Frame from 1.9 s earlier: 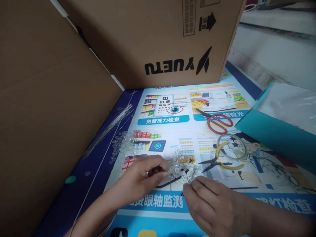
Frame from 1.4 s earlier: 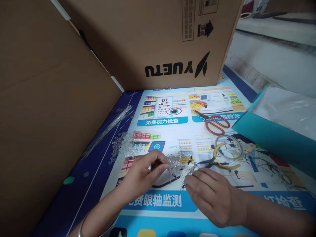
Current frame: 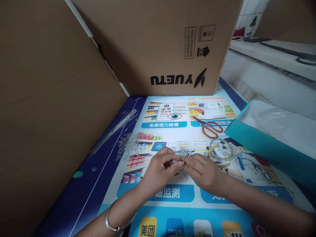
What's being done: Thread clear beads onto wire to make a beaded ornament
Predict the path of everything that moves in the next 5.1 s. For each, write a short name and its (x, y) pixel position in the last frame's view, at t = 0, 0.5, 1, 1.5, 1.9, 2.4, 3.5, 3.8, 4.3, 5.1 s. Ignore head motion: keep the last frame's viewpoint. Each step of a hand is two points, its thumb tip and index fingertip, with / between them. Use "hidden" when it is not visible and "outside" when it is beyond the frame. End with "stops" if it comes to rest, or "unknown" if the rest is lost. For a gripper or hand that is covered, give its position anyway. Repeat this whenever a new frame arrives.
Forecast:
clear bead and wire ornament: (181, 163) (182, 165) (182, 165) (181, 165) (182, 168) (181, 164) (180, 173) (180, 174) (180, 174) (178, 173)
left hand: (181, 162)/(183, 163) (180, 161)/(182, 164) (178, 159)/(180, 163) (177, 158)/(180, 156) (177, 161)/(179, 164) (177, 164)/(180, 164) (169, 172)/(183, 169) (171, 171)/(182, 173) (176, 172)/(178, 170) (170, 165)/(166, 158)
right hand: (188, 170)/(183, 168) (190, 167)/(185, 165) (190, 176)/(184, 174) (190, 184)/(187, 184) (194, 181)/(189, 179) (187, 166)/(185, 166) (187, 169)/(187, 176) (187, 170)/(189, 179) (186, 172)/(189, 181) (186, 173)/(184, 177)

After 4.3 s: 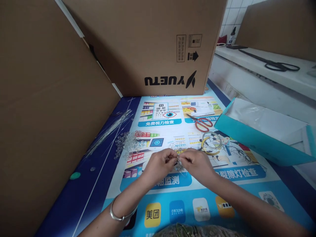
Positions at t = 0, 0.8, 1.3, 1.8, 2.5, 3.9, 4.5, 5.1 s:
clear bead and wire ornament: (179, 161) (177, 160) (186, 162) (182, 155) (180, 160) (176, 146) (177, 147) (177, 152)
left hand: (175, 160)/(177, 158) (170, 153)/(167, 148) (180, 168)/(177, 167) (174, 164)/(177, 165) (178, 154)/(174, 154) (174, 149)/(170, 151) (176, 151)/(173, 153) (171, 152)/(170, 146)
right hand: (184, 159)/(187, 166) (184, 159)/(183, 163) (185, 154)/(184, 155) (187, 147)/(190, 148) (183, 152)/(183, 154) (181, 156)/(179, 154) (181, 154)/(179, 154) (184, 154)/(184, 155)

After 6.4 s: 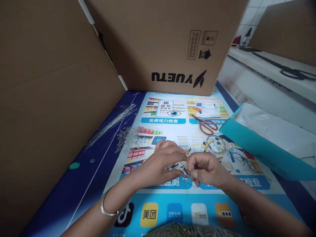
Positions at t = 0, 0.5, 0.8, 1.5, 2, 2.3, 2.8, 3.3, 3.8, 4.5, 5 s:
clear bead and wire ornament: (182, 169) (183, 170) (181, 169) (179, 170) (177, 165) (177, 163) (179, 155) (177, 151) (182, 150) (182, 156) (179, 151)
left hand: (183, 175)/(189, 164) (183, 171)/(186, 163) (182, 170)/(183, 166) (179, 167)/(180, 165) (176, 160)/(176, 159) (175, 159)/(175, 157) (176, 153)/(178, 153) (183, 163)/(186, 169) (181, 155)/(183, 170) (174, 161)/(176, 163) (173, 156)/(174, 159)
right hand: (191, 178)/(192, 177) (194, 167)/(194, 168) (192, 164)/(191, 163) (190, 157)/(193, 157) (196, 153)/(199, 152) (187, 162)/(187, 158) (184, 155)/(186, 155) (185, 154)/(184, 158) (186, 165)/(184, 165) (183, 175)/(177, 173) (183, 157)/(180, 153)

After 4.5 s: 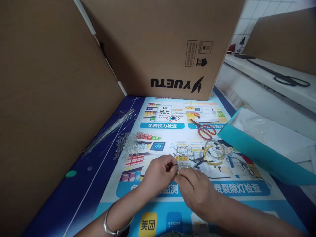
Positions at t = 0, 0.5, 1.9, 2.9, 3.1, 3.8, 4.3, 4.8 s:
clear bead and wire ornament: (181, 163) (178, 157) (170, 143) (174, 145) (174, 144) (174, 148) (174, 149) (176, 151)
left hand: (173, 167)/(175, 170) (172, 162)/(172, 166) (173, 153)/(171, 158) (169, 153)/(174, 151) (169, 154)/(173, 150) (168, 152)/(169, 155) (169, 155)/(170, 160) (171, 157)/(176, 159)
right hand: (182, 182)/(176, 180) (181, 163)/(179, 159) (174, 160)/(172, 157) (179, 154)/(178, 153) (179, 154)/(178, 154) (178, 158)/(174, 157) (180, 156)/(174, 153) (179, 156)/(177, 159)

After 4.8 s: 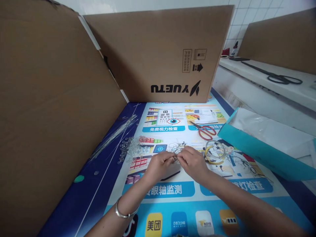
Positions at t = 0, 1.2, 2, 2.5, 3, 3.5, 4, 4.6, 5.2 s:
clear bead and wire ornament: (177, 152) (178, 154) (175, 149) (175, 146) (174, 146) (175, 147) (175, 147) (177, 149) (177, 150)
left hand: (173, 158)/(178, 160) (173, 160)/(177, 161) (172, 157)/(174, 157) (172, 153)/(175, 152) (172, 153)/(175, 152) (173, 155)/(175, 156) (173, 154)/(175, 155) (174, 152)/(176, 155) (175, 153)/(178, 155)
right hand: (180, 156)/(179, 159) (180, 157)/(185, 157) (179, 158)/(178, 157) (178, 154)/(179, 159) (178, 153)/(178, 157) (180, 156)/(179, 160) (179, 156)/(180, 159) (180, 155)/(180, 160) (181, 155)/(183, 160)

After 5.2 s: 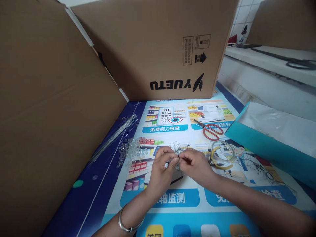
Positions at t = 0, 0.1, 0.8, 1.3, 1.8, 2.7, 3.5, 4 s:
clear bead and wire ornament: (178, 154) (178, 154) (178, 155) (175, 154) (179, 153) (175, 154) (172, 150) (170, 147)
left hand: (176, 158)/(179, 160) (177, 158)/(179, 160) (176, 161)/(181, 156) (174, 158)/(177, 151) (174, 160)/(178, 152) (163, 150)/(166, 144) (160, 146)/(163, 142) (158, 146)/(161, 142)
right hand: (183, 160)/(185, 166) (183, 160)/(185, 166) (189, 159)/(186, 163) (191, 169)/(189, 175) (181, 176)/(182, 180) (189, 146)/(181, 141) (184, 151)/(181, 143) (182, 153)/(180, 139)

